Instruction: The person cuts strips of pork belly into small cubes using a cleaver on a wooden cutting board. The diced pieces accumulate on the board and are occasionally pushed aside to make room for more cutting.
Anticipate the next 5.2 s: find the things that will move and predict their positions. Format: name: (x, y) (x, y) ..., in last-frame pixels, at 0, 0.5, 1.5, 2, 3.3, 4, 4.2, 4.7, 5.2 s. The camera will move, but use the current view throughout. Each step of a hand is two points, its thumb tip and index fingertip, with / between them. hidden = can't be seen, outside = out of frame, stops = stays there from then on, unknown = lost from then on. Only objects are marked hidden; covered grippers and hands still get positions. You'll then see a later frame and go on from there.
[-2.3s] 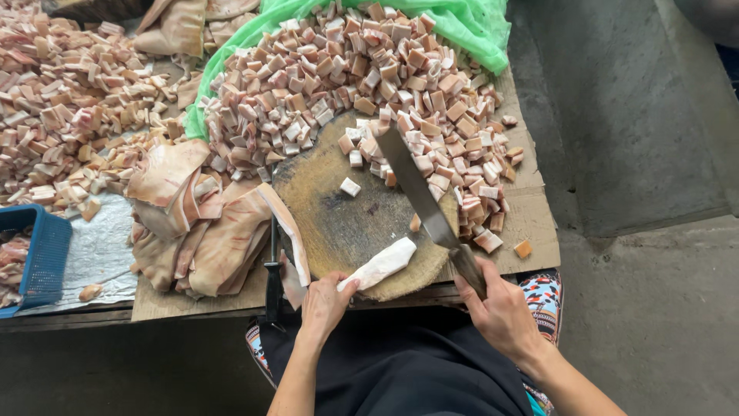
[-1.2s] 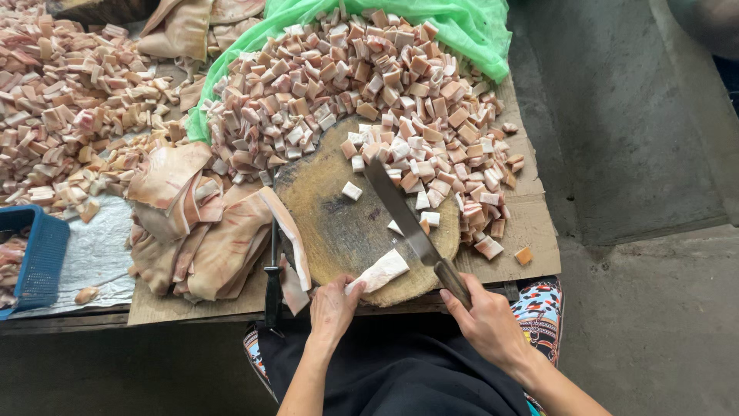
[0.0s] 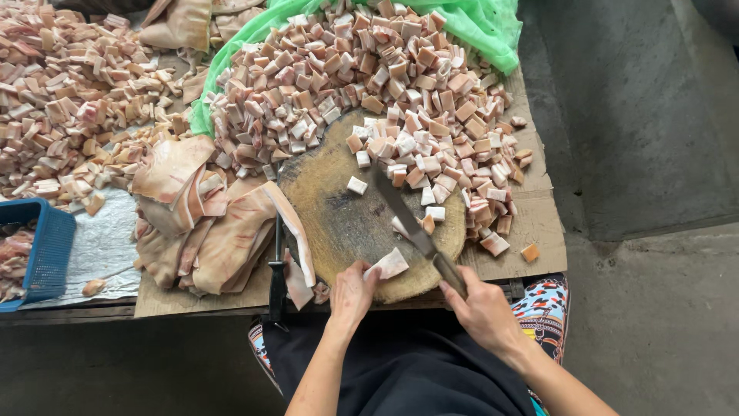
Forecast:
steel cleaver with wooden handle: (412, 229) (414, 244) (411, 198) (417, 212) (458, 223) (468, 239) (476, 238) (456, 235) (445, 240)
long pork strip with skin: (294, 228) (294, 228) (294, 228) (294, 228) (294, 228) (294, 228) (315, 234) (362, 219) (394, 253)
bunch of diced pork cubes: hidden hidden hidden hidden (413, 221) (412, 163) stops
left hand: (377, 268)/(371, 270) (380, 264)/(375, 264) (364, 288)/(355, 275) (373, 279)/(368, 267) (419, 270)/(381, 233) (372, 185)/(373, 153) (314, 222)/(284, 211) (356, 259)/(357, 239) (371, 285)/(360, 278)
right hand: (447, 286)/(455, 277) (446, 295)/(458, 290) (445, 288)/(454, 275) (452, 283)/(460, 274) (466, 288)/(476, 281) (478, 300)/(491, 295) (483, 300)/(496, 294) (477, 299)/(489, 293) (469, 296)/(481, 286)

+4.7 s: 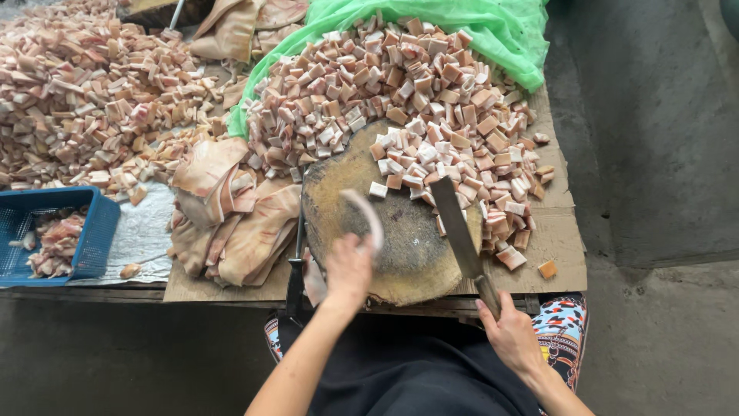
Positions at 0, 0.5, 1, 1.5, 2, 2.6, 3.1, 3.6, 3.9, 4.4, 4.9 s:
steel cleaver with wooden handle: (462, 240) (451, 244) (415, 242) (412, 197) (420, 175) (413, 182) (402, 196) (396, 219) (386, 234) (385, 201) (391, 189)
long pork strip with skin: (369, 220) (398, 253) (373, 264) (368, 267) (370, 263) (376, 260) (374, 259) (376, 258) (376, 256) (383, 255) (386, 254)
left hand: (364, 260)/(366, 241) (376, 285)/(366, 278) (341, 289)/(337, 281) (341, 285)/(337, 279) (350, 280)/(347, 275) (361, 272)/(357, 266) (364, 272)/(359, 267) (368, 267)/(364, 260) (371, 264)/(367, 261) (376, 261)/(371, 256) (380, 256)/(375, 248)
right hand: (479, 304)/(492, 299) (471, 301)/(484, 293) (436, 286)/(450, 273) (436, 280)/(448, 269) (445, 271)/(455, 262) (442, 273)/(452, 269) (437, 273)/(446, 270) (430, 279)/(440, 273) (415, 286)/(427, 279) (418, 281)/(429, 273) (431, 278)/(439, 267)

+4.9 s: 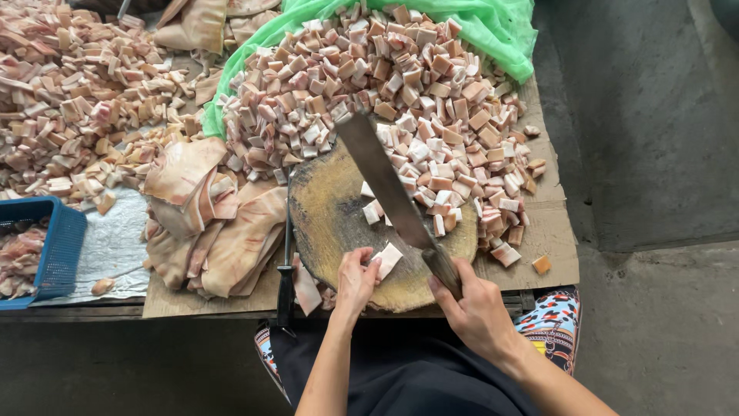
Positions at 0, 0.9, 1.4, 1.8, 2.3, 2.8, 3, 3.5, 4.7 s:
steel cleaver with wooden handle: (393, 194) (475, 196) (476, 191) (417, 208) (408, 217) (408, 217) (408, 217) (411, 214) (450, 165)
broad slab of pork skin: (245, 243) (245, 243) (245, 243) (245, 243) (245, 243) (245, 243) (245, 243) (246, 241) (167, 179)
bunch of diced pork cubes: (416, 179) (416, 179) (398, 137) (361, 72) (363, 76) (358, 79) (348, 83) (327, 104) (327, 104)
left hand: (377, 259)/(371, 250) (436, 259)/(400, 233) (412, 175)/(416, 142) (348, 93)/(361, 71) (372, 103)/(341, 68) (366, 101)/(335, 71) (355, 110)/(328, 82) (276, 250)/(259, 231) (167, 177)/(162, 165)
right hand: (436, 285)/(443, 273) (485, 258)/(497, 251) (478, 253)/(491, 246) (443, 292)/(453, 258) (422, 311)/(425, 280) (427, 310)/(430, 285) (422, 309)/(424, 287) (431, 276)/(442, 246) (473, 215)/(478, 211)

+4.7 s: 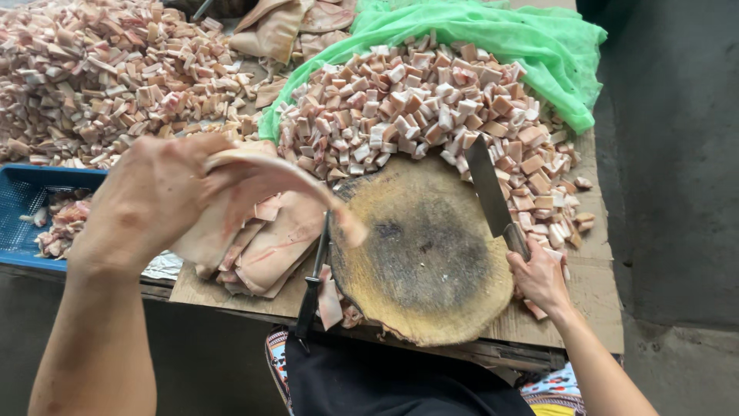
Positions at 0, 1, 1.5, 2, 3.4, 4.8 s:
steel cleaver with wooden handle: (493, 199) (513, 252) (394, 252) (441, 178) (408, 269) (414, 227)
broad slab of pork skin: (263, 185) (446, 275) (447, 271) (438, 277) stops
left hand: (232, 174)/(227, 162) (399, 281)/(386, 258) (368, 257)/(365, 248) (356, 258)/(352, 247) (361, 271)/(360, 256) (393, 260)/(388, 248)
right hand: (509, 252)/(514, 249) (513, 307)/(535, 291) (416, 301)/(431, 294) (437, 285)/(451, 277) (435, 317)/(443, 312) (427, 272)/(438, 274)

